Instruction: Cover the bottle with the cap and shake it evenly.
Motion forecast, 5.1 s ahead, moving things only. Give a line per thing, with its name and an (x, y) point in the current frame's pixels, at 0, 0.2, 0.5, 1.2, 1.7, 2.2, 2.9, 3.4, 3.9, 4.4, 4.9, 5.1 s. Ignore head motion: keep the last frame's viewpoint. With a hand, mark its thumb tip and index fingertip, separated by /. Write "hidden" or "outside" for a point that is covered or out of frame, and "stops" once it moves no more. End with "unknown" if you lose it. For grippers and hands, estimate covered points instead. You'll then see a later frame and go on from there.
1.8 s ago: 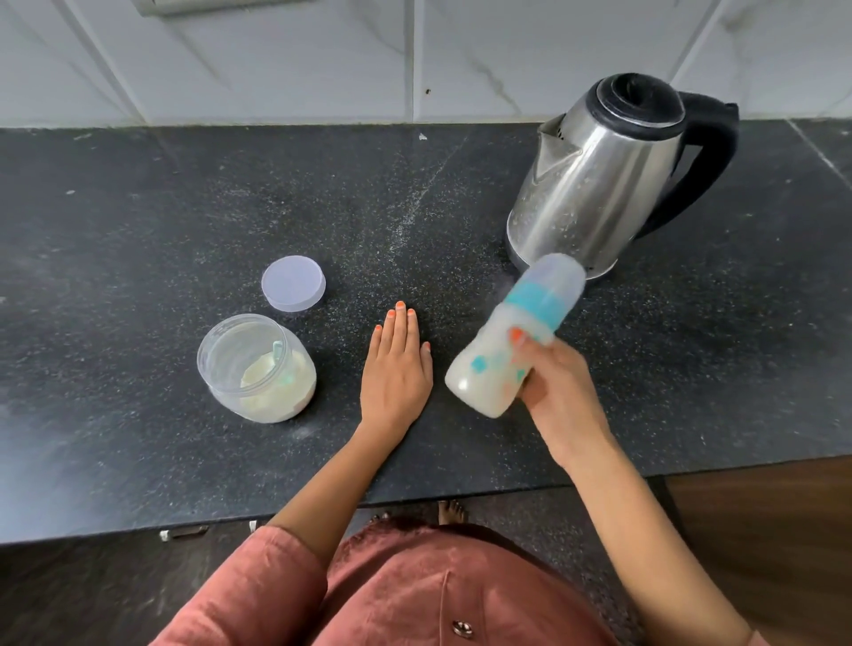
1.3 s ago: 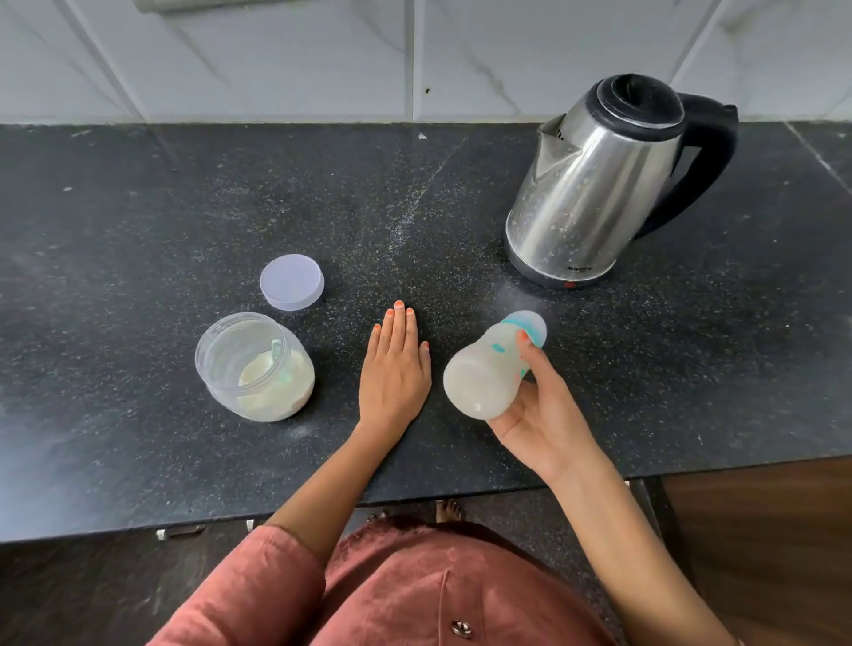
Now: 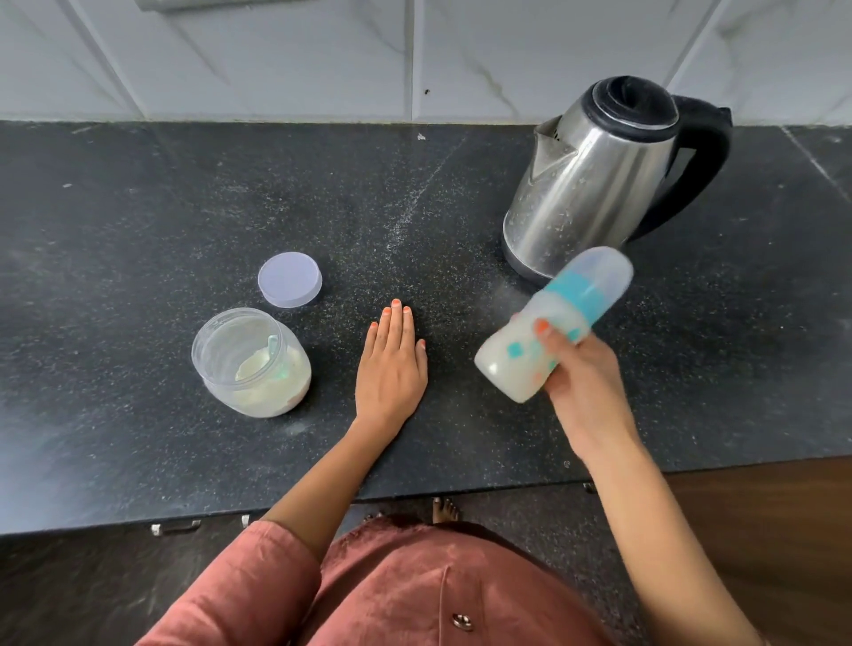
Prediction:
baby bottle with blue collar and clear cap: (554, 324) (521, 345) (545, 325) (554, 316) (505, 343) (479, 375) (505, 345) (489, 365) (534, 330) (535, 321) (475, 368) (533, 319)
right hand: (533, 319)/(535, 304) (505, 349)/(505, 328) (523, 326)/(528, 306) (534, 320)/(532, 298) (466, 364)/(484, 332) (449, 413)/(464, 366) (486, 357)/(490, 329) (460, 397)/(475, 355) (525, 332)/(520, 313) (514, 329)/(518, 305) (450, 387)/(461, 356) (517, 320)/(518, 303)

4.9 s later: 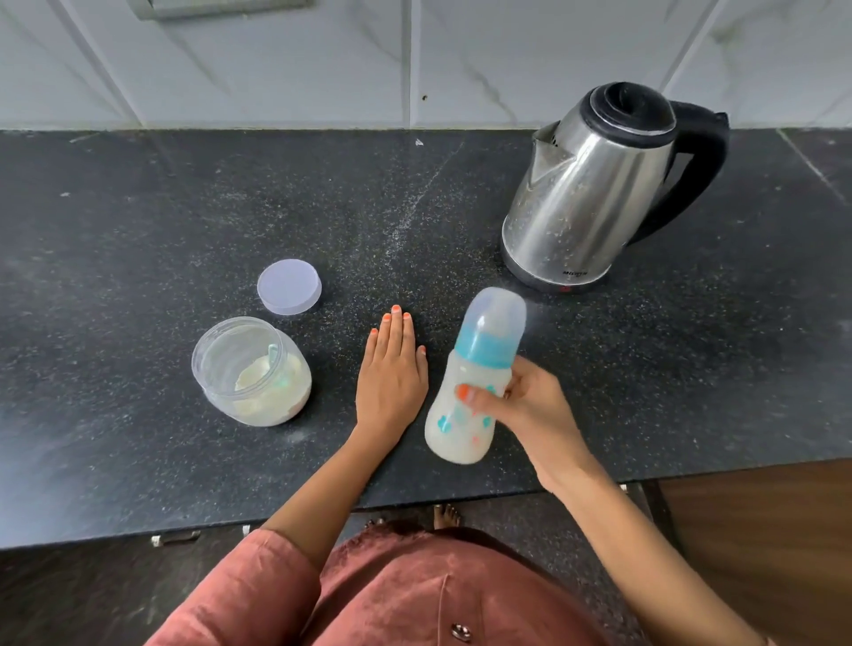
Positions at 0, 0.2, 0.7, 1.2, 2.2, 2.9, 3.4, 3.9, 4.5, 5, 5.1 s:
baby bottle with blue collar and clear cap: (477, 376) (534, 326) (517, 331) (466, 386) (534, 321) (516, 341) (483, 355) (492, 346) (553, 288) (547, 312) (489, 360)
right hand: (452, 396)/(462, 363) (518, 328)/(519, 310) (495, 337)/(501, 314) (438, 411)/(450, 373) (512, 321)/(518, 305) (502, 346)/(502, 325) (451, 351)/(478, 350) (493, 304)/(475, 320) (536, 298)/(532, 266) (537, 308)/(533, 292) (471, 370)/(476, 340)

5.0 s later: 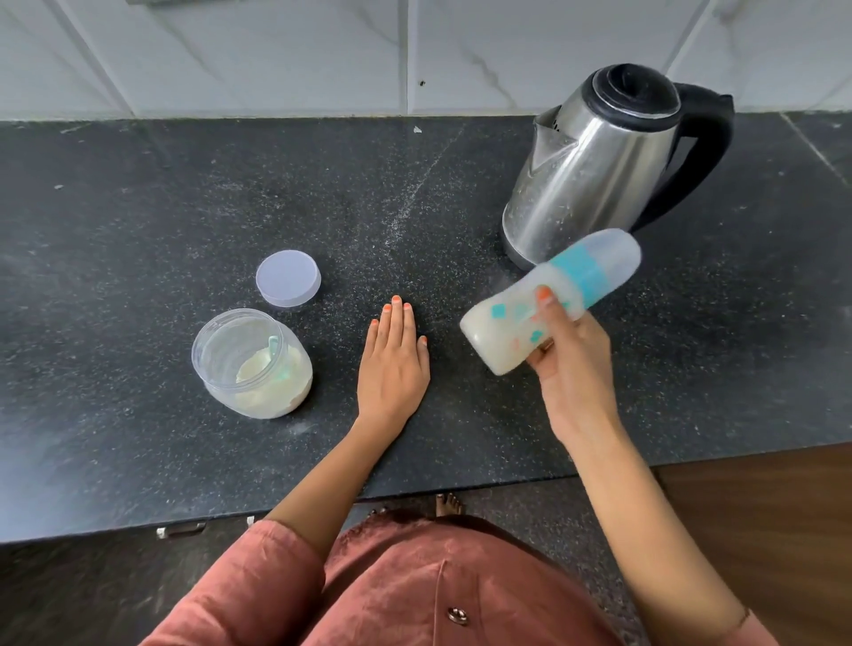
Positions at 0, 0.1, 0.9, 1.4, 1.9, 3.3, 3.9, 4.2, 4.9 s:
baby bottle with blue collar and clear cap: (550, 300) (491, 349) (478, 363) (505, 325) (526, 312) (496, 344) (503, 342) (556, 288) (490, 226)
right hand: (539, 297)/(535, 280) (473, 360)/(478, 329) (461, 379)/(467, 343) (499, 325)/(495, 307) (509, 315)/(512, 296) (479, 353)/(485, 324) (483, 346)/(491, 326) (526, 292)/(539, 274) (468, 246)/(489, 217)

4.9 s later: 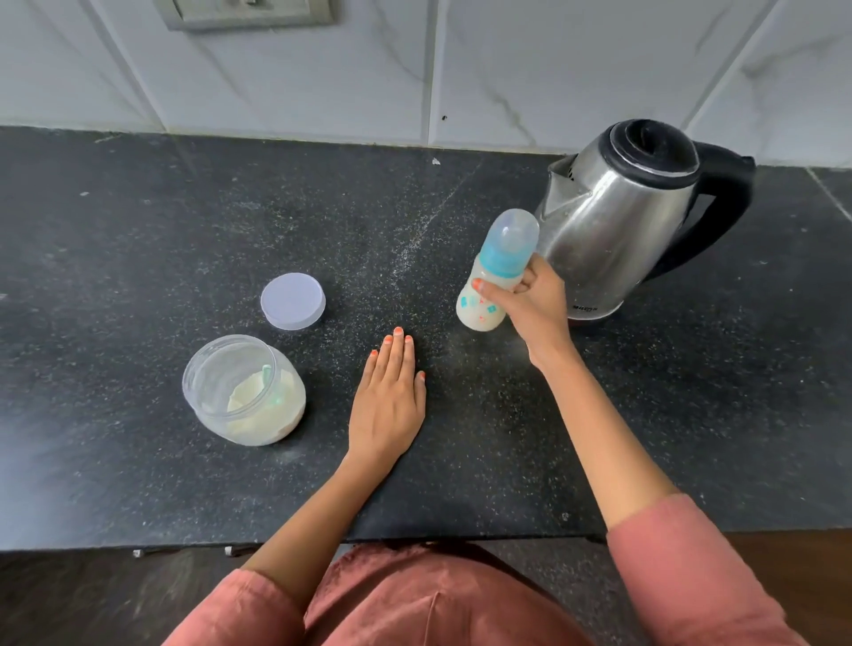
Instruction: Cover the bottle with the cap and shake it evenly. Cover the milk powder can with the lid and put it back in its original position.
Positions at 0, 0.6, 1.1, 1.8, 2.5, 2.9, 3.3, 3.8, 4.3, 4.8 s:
baby bottle with blue collar and clear cap: (497, 270) (471, 248) stops
round lavender jar lid: (293, 301) (293, 301) (293, 301) (293, 301) (291, 299) (288, 296) (243, 329) (227, 380) stops
left hand: (417, 371)/(402, 344) (418, 372)/(403, 344) (420, 367)/(405, 334) (370, 351)/(373, 310) (242, 421)/(212, 323) (252, 424)/(237, 340) (246, 427)/(223, 338) (245, 428)/(223, 349) (247, 426)/(219, 343) (245, 424)/(218, 343)
right hand: (474, 287)/(497, 259) (456, 266)/(476, 237) (458, 287)/(471, 256) (393, 313)/(393, 299) (267, 323)/(281, 263) (267, 317)/(275, 265) (209, 361)/(203, 295) (200, 414)/(175, 342) (239, 408)/(219, 320) (168, 406)/(222, 325)

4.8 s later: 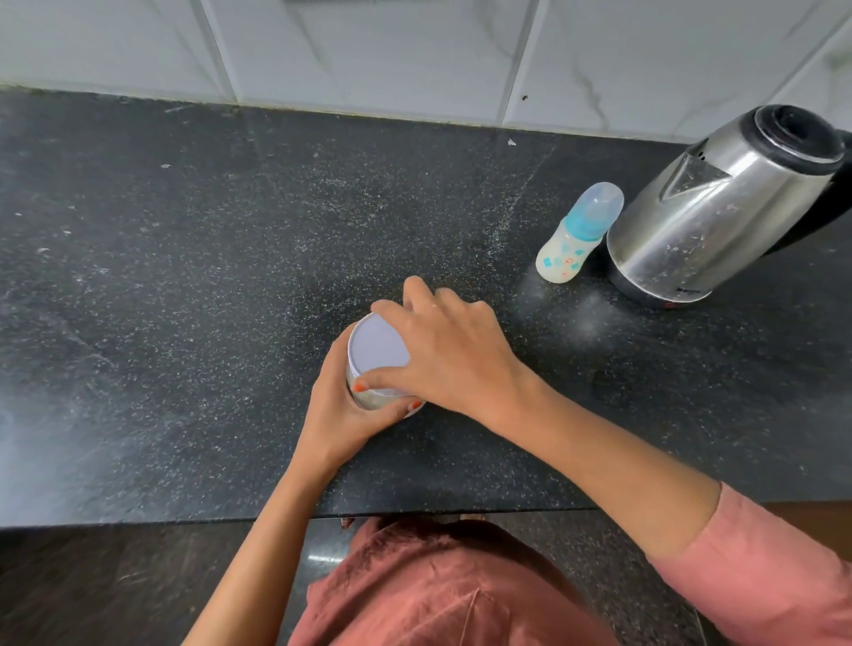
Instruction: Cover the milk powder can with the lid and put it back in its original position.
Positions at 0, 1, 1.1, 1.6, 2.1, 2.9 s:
clear plastic milk powder jar: (385, 377) (384, 375) (384, 377) (386, 375) (393, 368) (452, 242)
round lavender jar lid: (389, 352) (388, 350) (388, 350) (391, 347) (396, 344) (459, 207)
left hand: (419, 398)/(380, 319) (418, 398)/(384, 323) (416, 397)/(384, 321) (423, 397)/(385, 319) (406, 414)/(369, 334) (456, 273)/(432, 215)
right hand: (351, 380)/(380, 301) (373, 384)/(341, 317) (364, 385)/(340, 316) (359, 390)/(349, 307) (400, 416)/(411, 335) (464, 273)/(475, 222)

